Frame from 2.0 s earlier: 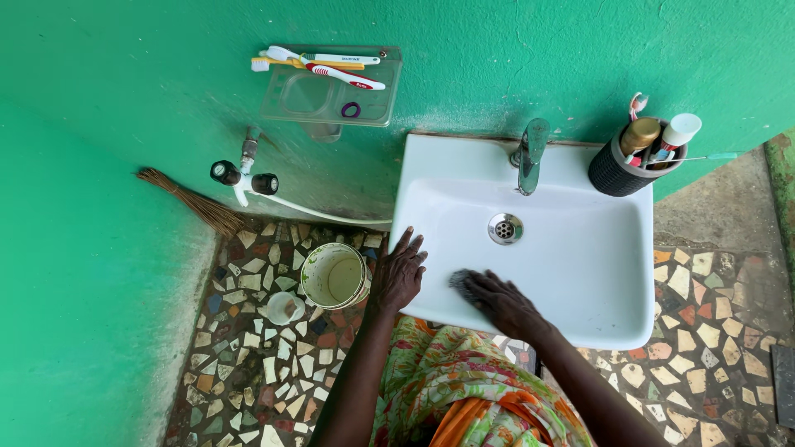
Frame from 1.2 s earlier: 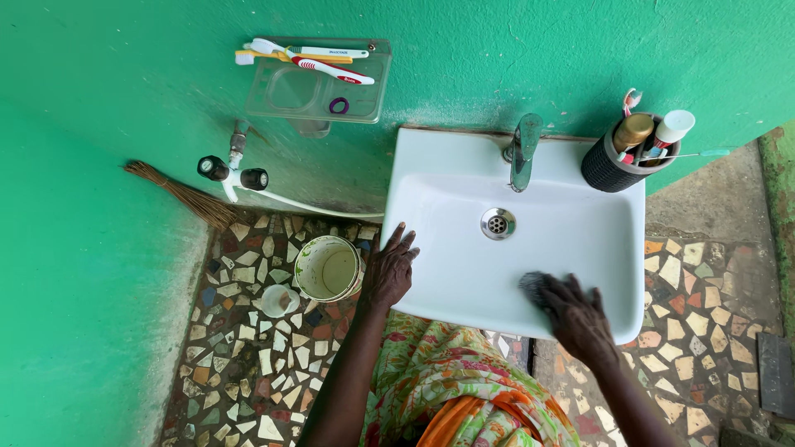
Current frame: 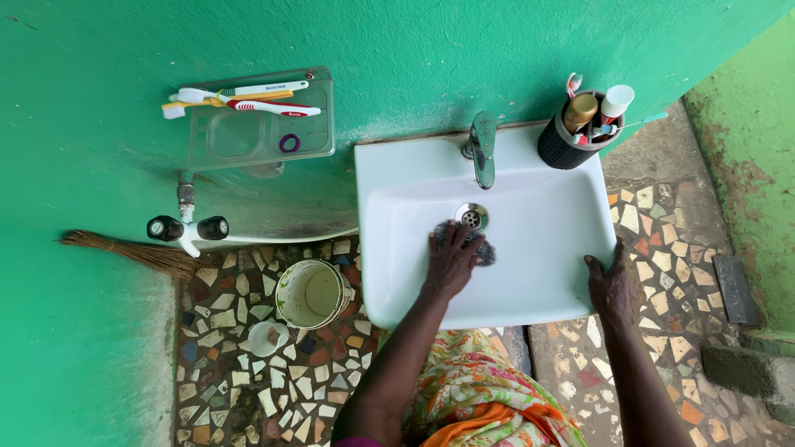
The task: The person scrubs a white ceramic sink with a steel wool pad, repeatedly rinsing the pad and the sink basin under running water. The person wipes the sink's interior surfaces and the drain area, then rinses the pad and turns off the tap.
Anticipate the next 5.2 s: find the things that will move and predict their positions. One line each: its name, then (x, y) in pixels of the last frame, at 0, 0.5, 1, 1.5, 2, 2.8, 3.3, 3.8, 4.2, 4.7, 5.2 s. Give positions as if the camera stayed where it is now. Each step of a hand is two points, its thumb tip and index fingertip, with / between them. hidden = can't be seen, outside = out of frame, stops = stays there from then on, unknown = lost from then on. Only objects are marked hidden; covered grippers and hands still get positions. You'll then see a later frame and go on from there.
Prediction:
grey steel wool pad: (463, 243) (519, 277) (419, 245) (465, 242) (464, 215) (473, 228) (553, 244) (530, 236) (491, 286) (448, 224) (432, 263)
left hand: (479, 257)/(484, 235) (532, 295)/(540, 270) (427, 262)/(435, 237) (475, 260)/(482, 236) (480, 231)/(474, 201) (483, 246)/(484, 217) (559, 263)/(575, 232) (538, 254)/(549, 225) (497, 301)/(504, 277) (458, 241)/(458, 210) (445, 277)/(445, 247)
right hand: (587, 258)/(618, 239) (594, 255)/(625, 239) (591, 257)/(623, 240) (594, 254)/(625, 237) (596, 254)/(626, 238) (590, 255)/(622, 241) (591, 253)/(619, 242) (593, 253)/(623, 240) (595, 255)/(623, 241) (601, 262)/(631, 246) (520, 264)/(530, 227)

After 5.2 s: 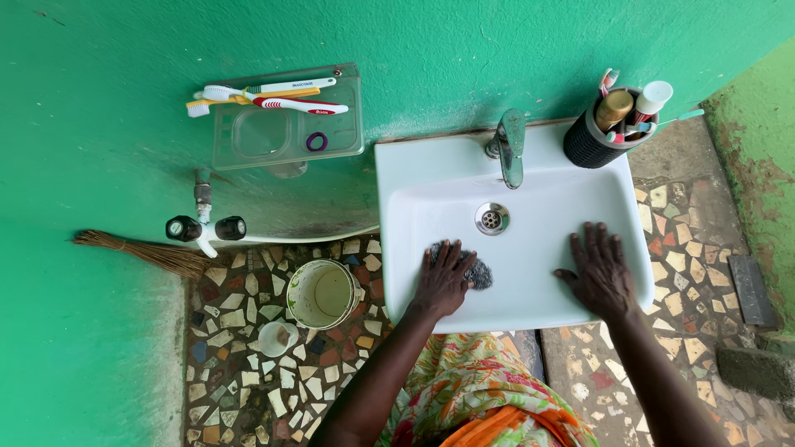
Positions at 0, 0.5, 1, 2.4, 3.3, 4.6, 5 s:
grey steel wool pad: (460, 267) (480, 285) (483, 232) (386, 159) (424, 151) (415, 151) (476, 162)
left hand: (473, 281)/(473, 251) (487, 303)/(492, 272) (494, 248)/(497, 218) (389, 174)/(379, 166) (437, 164)/(431, 140) (426, 162)/(422, 140) (487, 177)/(494, 154)
right hand: (552, 270)/(563, 234) (518, 266)/(538, 229) (520, 265)/(541, 229) (512, 253)/(530, 218) (511, 251)/(532, 216) (511, 247)/(531, 211) (512, 244)/(533, 211)

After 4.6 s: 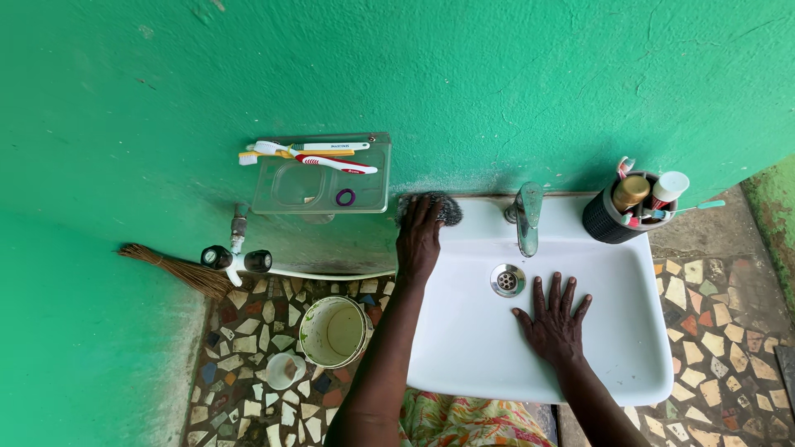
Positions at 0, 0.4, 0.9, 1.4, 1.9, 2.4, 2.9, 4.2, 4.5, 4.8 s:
grey steel wool pad: (430, 210) (487, 226) (439, 221) (463, 214) (494, 232) (563, 240) (517, 245) (469, 268) (503, 295) (466, 298)
left hand: (439, 221)/(438, 201) (497, 242)/(505, 221) (452, 232)/(453, 212) (473, 224)/(473, 204) (510, 250)/(518, 226) (562, 256)/(568, 228) (514, 262)/(529, 239) (469, 313)/(463, 277) (502, 344)/(498, 311) (446, 340)/(442, 316)

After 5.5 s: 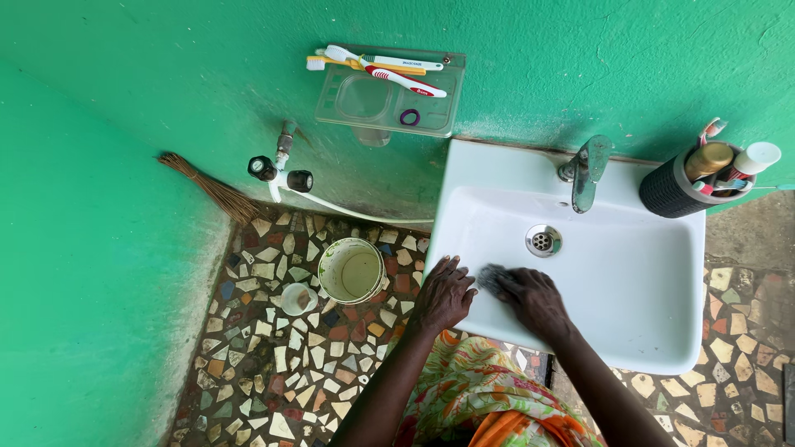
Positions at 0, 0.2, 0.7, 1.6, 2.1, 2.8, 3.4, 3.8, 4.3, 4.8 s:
grey steel wool pad: (499, 281) (584, 286) (518, 319) (605, 247) (485, 300) (526, 313) (616, 185) (622, 187) (628, 175) (563, 197)
left hand: (476, 287)/(471, 278) (475, 289)/(470, 279) (472, 287)/(471, 279) (474, 287)/(474, 279) (489, 291)/(479, 256) (483, 290)/(475, 275) stops
right hand: (500, 293)/(498, 273) (579, 300)/(591, 290) (523, 332)/(519, 316) (587, 261)/(602, 229) (495, 318)/(481, 297) (531, 323)/(518, 304) (599, 209)/(608, 188) (595, 198)/(601, 174) (595, 183)/(600, 164) (559, 216)/(551, 189)

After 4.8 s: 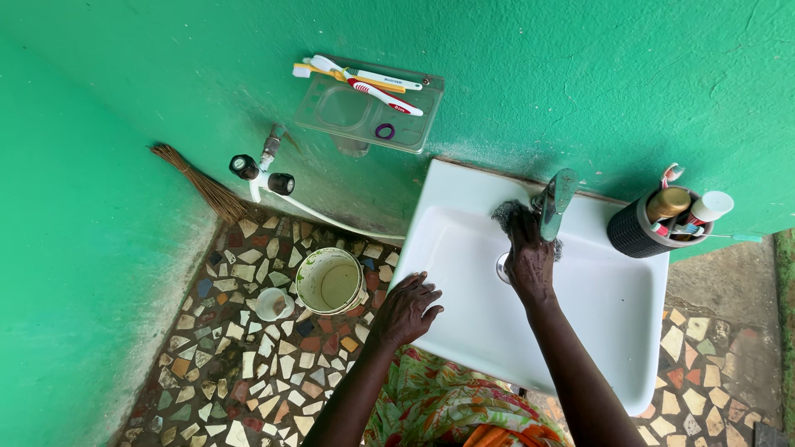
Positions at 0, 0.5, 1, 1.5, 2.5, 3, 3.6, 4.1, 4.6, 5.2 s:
grey steel wool pad: (522, 226) (476, 209) (460, 181) (490, 184) (439, 198) (547, 270) (482, 331) (529, 346) (576, 320) (566, 292)
right hand: (518, 244)/(513, 217) (470, 212)/(468, 190) (458, 192)/(457, 170) (475, 195)/(481, 182) (433, 211)/(427, 190) (549, 286)/(537, 258) (488, 356)/(474, 332) (534, 365)/(523, 342) (568, 345)/(567, 315) (557, 313)/(567, 280)

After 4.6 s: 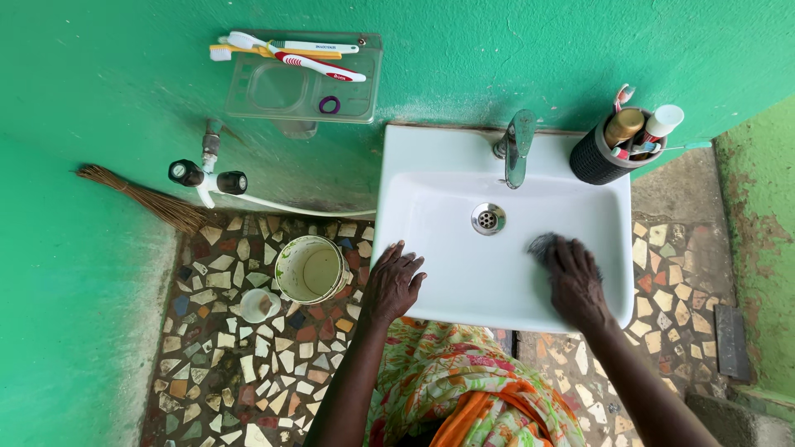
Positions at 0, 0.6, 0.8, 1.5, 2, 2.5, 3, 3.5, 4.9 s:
grey steel wool pad: (556, 253) (543, 230) (462, 225) (483, 289) (531, 226) (496, 226) (503, 219) (484, 241) (482, 290)
right hand: (553, 278)/(548, 250) (538, 252)/(541, 218) (451, 259)/(462, 222) (488, 303)/(484, 286) (528, 246)/(523, 221) (484, 242)/(486, 228) (494, 243)/(495, 240) (489, 261)/(486, 233) (483, 307)/(481, 283)

